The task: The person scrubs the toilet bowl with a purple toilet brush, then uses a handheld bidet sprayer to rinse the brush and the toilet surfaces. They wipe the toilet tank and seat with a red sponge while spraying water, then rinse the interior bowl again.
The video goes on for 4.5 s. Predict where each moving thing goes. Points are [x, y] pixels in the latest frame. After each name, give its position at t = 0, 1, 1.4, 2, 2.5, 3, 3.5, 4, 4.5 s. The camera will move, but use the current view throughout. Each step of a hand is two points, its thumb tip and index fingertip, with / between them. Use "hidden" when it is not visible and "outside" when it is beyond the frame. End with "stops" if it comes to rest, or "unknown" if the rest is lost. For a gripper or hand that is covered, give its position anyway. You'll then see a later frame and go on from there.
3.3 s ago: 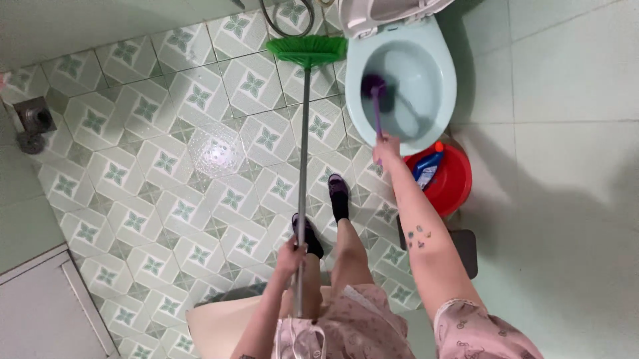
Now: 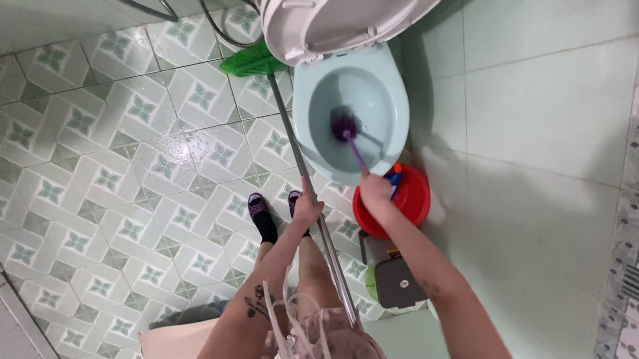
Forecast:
purple toilet brush: [350, 140] [340, 132] [347, 151] [352, 151] [334, 143] [348, 123] [367, 150] [459, 182] [388, 99]
green broom with metal handle: [296, 150] [266, 122] [243, 137] [119, 110] outside [167, 39] stops
white toilet seat: [344, 30] [344, 30] [344, 30] [344, 30] [344, 30] outside outside [357, 112] [348, 115]
left hand: [321, 201]/[302, 175] [271, 169]/[263, 146] [215, 212]/[218, 187] [119, 141]/[119, 140] outside [261, 25]/outside outside [352, 176]/[355, 174] [324, 158]/[315, 140]
right hand: [362, 175]/[367, 178] [352, 167]/[348, 171] [352, 204]/[356, 205] [357, 195]/[357, 201] [325, 188]/[323, 189] [325, 178]/[333, 175] [363, 211]/[367, 204] [426, 249]/[430, 241] [362, 177]/[373, 161]

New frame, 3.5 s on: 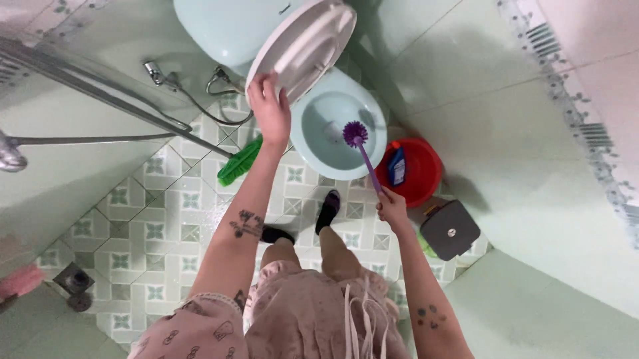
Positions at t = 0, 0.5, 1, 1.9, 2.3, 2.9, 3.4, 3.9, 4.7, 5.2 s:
purple toilet brush: [361, 150] [434, 137] [357, 110] [345, 186] [352, 195] [359, 193] [358, 188] [347, 180] [373, 134] [363, 172]
white toilet seat: [305, 55] [343, 127] stops
left hand: [284, 89]/[277, 76] [361, 172]/[363, 169] [337, 170]/[324, 161] [257, 230]/[252, 218] [301, 243]/[300, 225] [373, 236]/[367, 226] [378, 221]/[364, 215] [364, 212]/[358, 210] [376, 172]/[368, 161] [367, 197]/[363, 187]
right hand: [381, 191]/[382, 185] [436, 193]/[438, 186] [368, 169]/[370, 154] [347, 232]/[348, 221] [355, 230]/[356, 219] [381, 236]/[376, 222] [381, 238]/[378, 224] [363, 243]/[363, 244] [371, 190]/[368, 190] [357, 212]/[356, 209]

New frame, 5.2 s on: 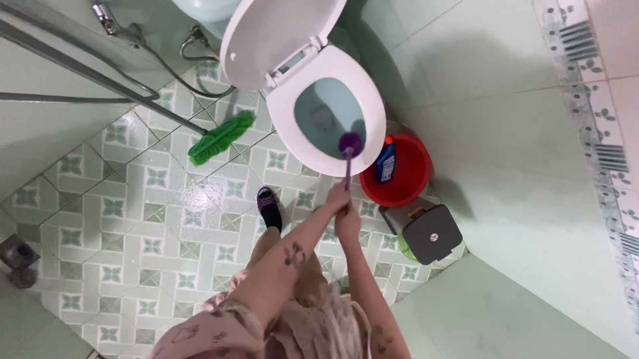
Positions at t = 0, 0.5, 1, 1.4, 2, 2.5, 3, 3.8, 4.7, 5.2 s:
purple toilet brush: [349, 160] [317, 110] [364, 152] [348, 159] [378, 209] [395, 181] [365, 143] [356, 146] [342, 164] [313, 128]
left hand: [351, 188]/[348, 176] [327, 143]/[319, 132] [356, 197]/[350, 190] [281, 203]/[274, 197] [286, 171]/[286, 163] [323, 160]/[329, 166] [261, 217]/[255, 205] [238, 227]/[233, 217] [284, 197]/[281, 185] [252, 124]/[244, 104]
right hand: [338, 204]/[337, 200] [324, 153]/[325, 156] [370, 185]/[370, 188] [343, 186]/[342, 187] [346, 230]/[339, 210] [380, 217]/[355, 217] [347, 163]/[342, 161] [350, 168]/[344, 173] [336, 192]/[338, 197] [307, 171]/[308, 170]

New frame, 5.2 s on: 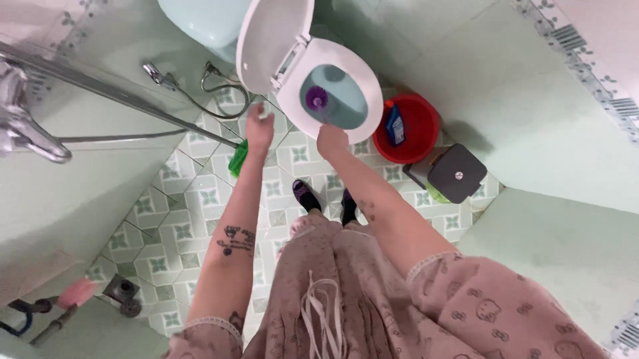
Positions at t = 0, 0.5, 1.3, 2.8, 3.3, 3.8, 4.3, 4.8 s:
purple toilet brush: [318, 106] [290, 47] [422, 91] [284, 65] [276, 62] [285, 65] [247, 106] [227, 164]
white toilet lid: [275, 40] [273, 13] [326, 84] stops
left hand: [273, 114]/[264, 101] [260, 48]/[249, 25] [353, 128]/[357, 111] [258, 126]/[260, 127] [249, 132]/[249, 129] [248, 146]/[250, 142] [257, 143]/[259, 141] [254, 177]/[257, 178]
right hand: [324, 141]/[325, 140] [299, 92]/[299, 90] [418, 136]/[422, 130] [287, 96]/[288, 90] [267, 104]/[275, 96] [285, 112]/[290, 102] [264, 128]/[261, 131] [249, 190]/[249, 187]

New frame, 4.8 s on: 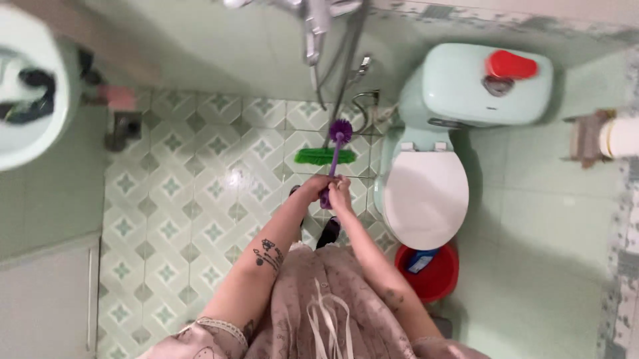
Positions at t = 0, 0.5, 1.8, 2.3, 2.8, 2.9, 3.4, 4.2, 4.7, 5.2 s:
purple toilet brush: [336, 152] [288, 155] [281, 139] [256, 147] [247, 149] [247, 148] [249, 143] [263, 142] [254, 137] [243, 134]
chrome handheld bidet sprayer: [362, 68] [362, 68] [314, 136] [289, 132] [271, 137] [269, 137] [275, 137] [271, 154] [266, 164] [264, 163]
left hand: [341, 180]/[339, 182] [297, 181]/[296, 184] [285, 175]/[283, 173] [259, 194]/[258, 189] [241, 184]/[242, 181] [240, 183]/[241, 180] [248, 181]/[248, 177] [272, 193]/[271, 189] [269, 158]/[273, 155] [256, 141]/[264, 137]
right hand: [328, 184]/[328, 180] [357, 102]/[362, 102] [313, 125]/[311, 151] [286, 122]/[291, 141] [267, 134]/[277, 148] [266, 136]/[279, 149] [268, 143]/[285, 147] [264, 157]/[281, 158] [264, 167]/[279, 164] [264, 168]/[280, 166]

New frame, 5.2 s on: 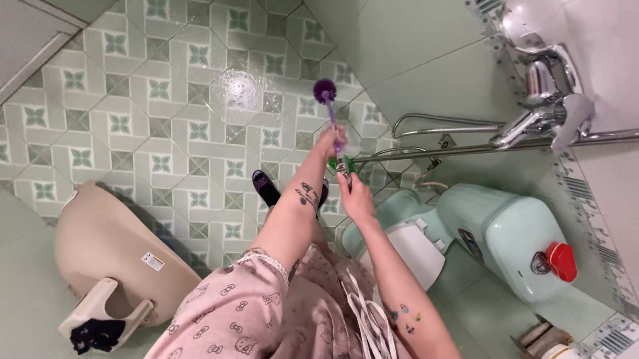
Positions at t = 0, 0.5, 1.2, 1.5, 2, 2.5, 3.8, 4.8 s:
purple toilet brush: [329, 110] [350, 112] [338, 138] [339, 137] [330, 148] [321, 156] [388, 202] [410, 243]
chrome handheld bidet sprayer: [343, 172] [355, 159] [347, 174] [354, 177] [357, 186] [356, 183] [431, 274] outside
left hand: [333, 125]/[342, 130] [328, 155]/[325, 146] [303, 176]/[306, 166] [312, 175]/[309, 176] [302, 178]/[307, 181] [293, 188]/[296, 187] [354, 218]/[350, 208] [377, 263]/[373, 251]
right hand: [339, 174]/[346, 180] [348, 159]/[354, 171] [338, 175]/[343, 186] [350, 177]/[354, 186] [355, 184]/[352, 197] [353, 181]/[351, 195] [439, 271]/[422, 267] outside/[467, 354]

